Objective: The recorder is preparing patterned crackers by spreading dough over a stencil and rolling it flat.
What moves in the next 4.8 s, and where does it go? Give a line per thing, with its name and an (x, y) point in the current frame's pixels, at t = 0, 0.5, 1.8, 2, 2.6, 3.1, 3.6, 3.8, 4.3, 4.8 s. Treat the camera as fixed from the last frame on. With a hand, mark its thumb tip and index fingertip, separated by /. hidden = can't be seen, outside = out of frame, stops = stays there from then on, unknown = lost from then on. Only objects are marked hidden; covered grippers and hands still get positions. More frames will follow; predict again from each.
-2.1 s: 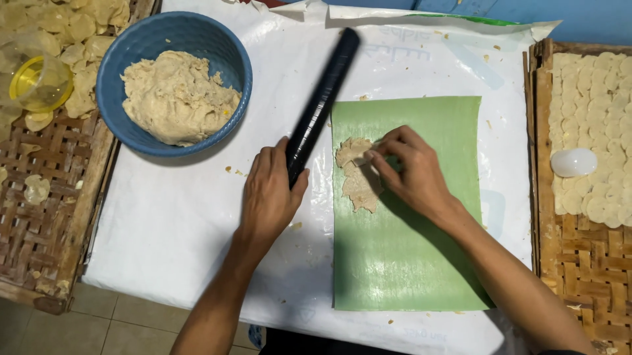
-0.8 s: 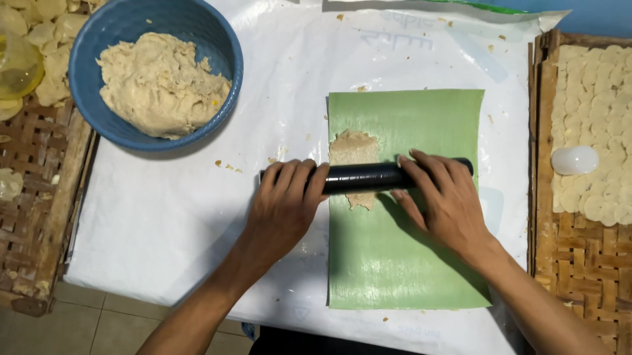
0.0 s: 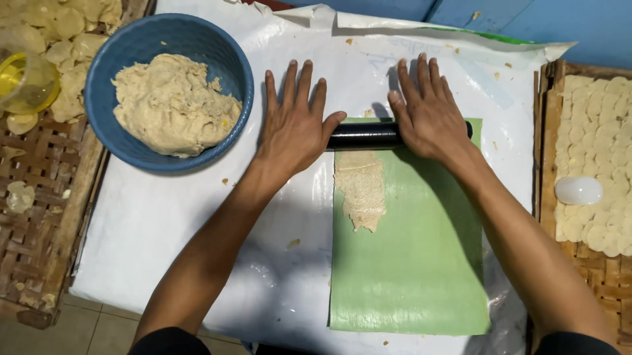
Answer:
black rolling pin: (369, 136) (375, 131) (391, 215) (394, 198) (388, 190) (387, 195) (390, 232) (384, 216) (387, 207) (383, 256)
left hand: (344, 113)/(321, 82) (334, 152)/(328, 117) (345, 225)/(347, 198) (360, 197)/(337, 157) (357, 193)/(334, 151) (357, 205)/(333, 161) (339, 250)/(339, 218) (339, 220)/(341, 195) (356, 193)/(334, 152) (332, 288)/(330, 256)
right hand: (391, 97)/(403, 63) (402, 115)/(405, 79) (405, 227)/(409, 197) (403, 197)/(410, 159) (400, 194)/(414, 155) (399, 207)/(421, 164) (413, 257)/(423, 217) (419, 192)/(427, 166) (416, 196)/(441, 158) (403, 315)/(420, 272)

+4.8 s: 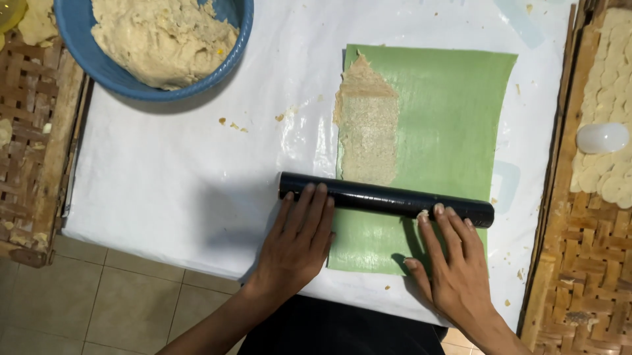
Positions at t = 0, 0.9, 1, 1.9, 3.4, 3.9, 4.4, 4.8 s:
black rolling pin: (386, 200) (388, 141) (386, 145) (375, 196) (376, 51) (371, 99) (364, 50) (362, 37)
green plastic sheet: (417, 161) (417, 161) (417, 161) (413, 167) (408, 171) stops
left hand: (333, 232)/(330, 200) (358, 120)/(338, 71) (351, 121)/(329, 72) (340, 199)/(336, 173) (326, 74)/(321, 32) (338, 97)/(309, 57) outside (314, 54)/(307, 11)
right hand: (405, 259)/(424, 217) (413, 117)/(444, 72) (409, 134)/(445, 88) (397, 67)/(385, 51) (413, 4)/outside (380, 92)/(386, 46) outside outside

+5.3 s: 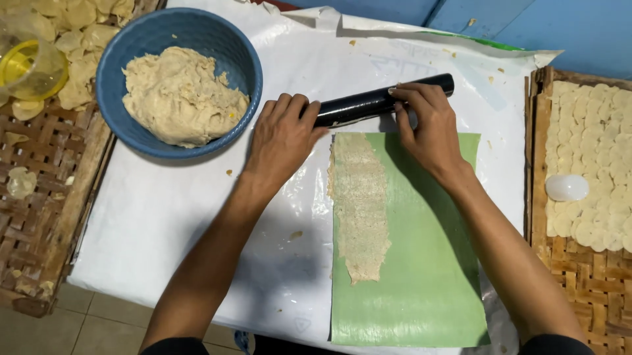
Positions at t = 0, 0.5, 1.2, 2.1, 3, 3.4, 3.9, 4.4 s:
small dough scrap: (341, 122) (337, 109) (383, 157) (378, 155) (378, 155) (378, 155) (378, 155) (386, 158)
left hand: (324, 131)/(316, 106) (317, 107)/(309, 97) (320, 104)/(311, 97) (319, 108)/(309, 99) (317, 107)/(310, 106) (316, 106)/(308, 107) (315, 107)/(308, 104) (324, 110)/(314, 101)
right hand: (398, 104)/(392, 96) (354, 118)/(345, 102) (401, 160)/(399, 154) (324, 186)/(334, 155) (330, 204)/(332, 170) (343, 231)/(330, 198) (354, 219)/(349, 211) (397, 162)/(393, 156)

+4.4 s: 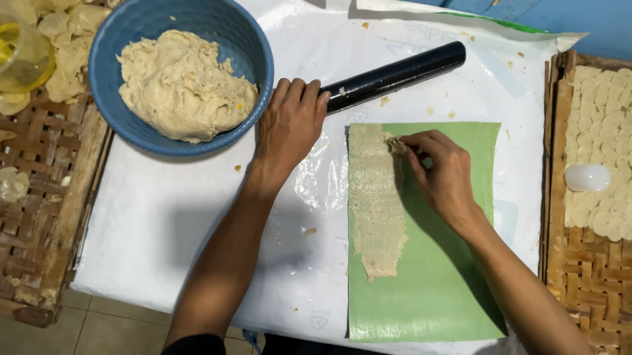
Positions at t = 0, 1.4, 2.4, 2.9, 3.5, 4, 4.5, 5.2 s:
black rolling pin: (367, 87) (398, 110) (406, 190) (407, 157) (401, 152) (386, 110) (373, 88) (380, 85)
small dough scrap: hidden hidden hidden hidden hidden hidden (353, 90) (334, 89)
left hand: (328, 95)/(316, 85) (345, 135)/(346, 100) (364, 195)/(370, 171) (381, 156)/(359, 112) (378, 162)/(354, 109) (362, 79)/(347, 55) (332, 63)/(315, 76) (326, 55)/(318, 74)
right hand: (404, 149)/(400, 142) (429, 154)/(422, 136) (429, 206)/(435, 173) (419, 149)/(426, 112) (413, 152)/(430, 107) (424, 44)/(442, 19) (396, 93)/(393, 76) (342, 96)/(336, 91)

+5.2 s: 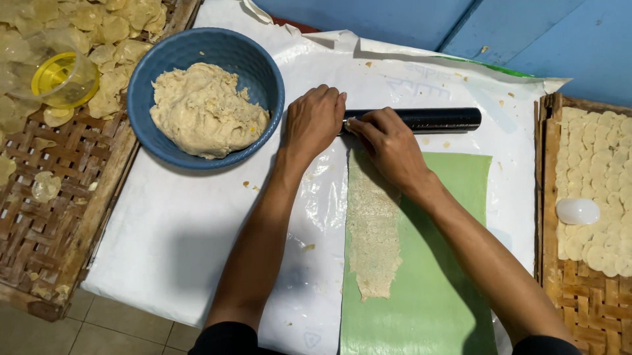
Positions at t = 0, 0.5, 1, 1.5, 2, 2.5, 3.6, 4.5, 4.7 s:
black rolling pin: (389, 121) (392, 122) (393, 122) (391, 130) (401, 158) (403, 198) (412, 212) (404, 210) (406, 216)
small dough scrap: (348, 123) (409, 163) (409, 163) (405, 162) hidden hidden hidden hidden hidden
small lump of dough: hidden hidden hidden hidden hidden hidden hidden (320, 98) (405, 135)
left hand: (342, 94)/(333, 110) (346, 93)/(336, 110) (349, 92)/(338, 110) (360, 141)/(359, 117) (365, 173)/(369, 142) (371, 235)/(379, 207) (381, 218)/(373, 203) (382, 221)/(378, 201) (392, 223)/(385, 199)
right hand: (354, 129)/(349, 125) (419, 168)/(418, 166) (419, 179)/(411, 167) (421, 166)/(419, 157) (438, 135)/(446, 113) (433, 228)/(445, 191) (240, 124)/(246, 114) (331, 98)/(323, 86) (412, 142)/(409, 129)

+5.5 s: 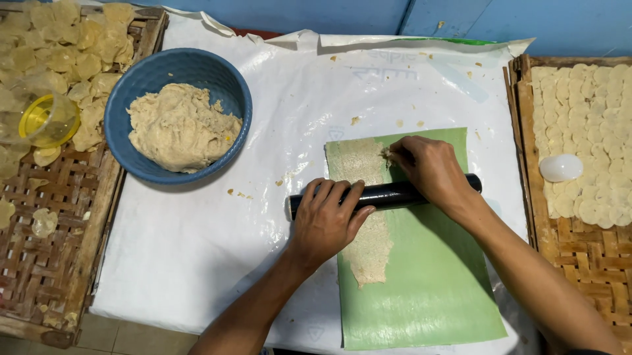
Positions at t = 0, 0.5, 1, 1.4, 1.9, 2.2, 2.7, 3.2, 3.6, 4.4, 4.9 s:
black rolling pin: (385, 195) (385, 196) (385, 197) (383, 199) (377, 202) (367, 171) (364, 152) (374, 193) (373, 162) (368, 114) (359, 92)
left hand: (372, 205)/(362, 183) (371, 206)/(362, 183) (371, 207)/(362, 184) (370, 210)/(363, 185) (363, 213)/(365, 185) (354, 185)/(356, 153) (357, 173)/(354, 136) (355, 202)/(359, 175) (357, 172)/(354, 144) (352, 119)/(345, 106) (334, 68)/(323, 85)
right hand: (396, 158)/(393, 152) (398, 163)/(389, 156) (399, 161)/(391, 154) (396, 167)/(393, 156) (406, 153)/(398, 138) (413, 136)/(413, 131) (397, 137)/(407, 99) (413, 199)/(412, 162) (400, 156)/(403, 127) (418, 41)/(412, 45) (387, 108)/(379, 89)

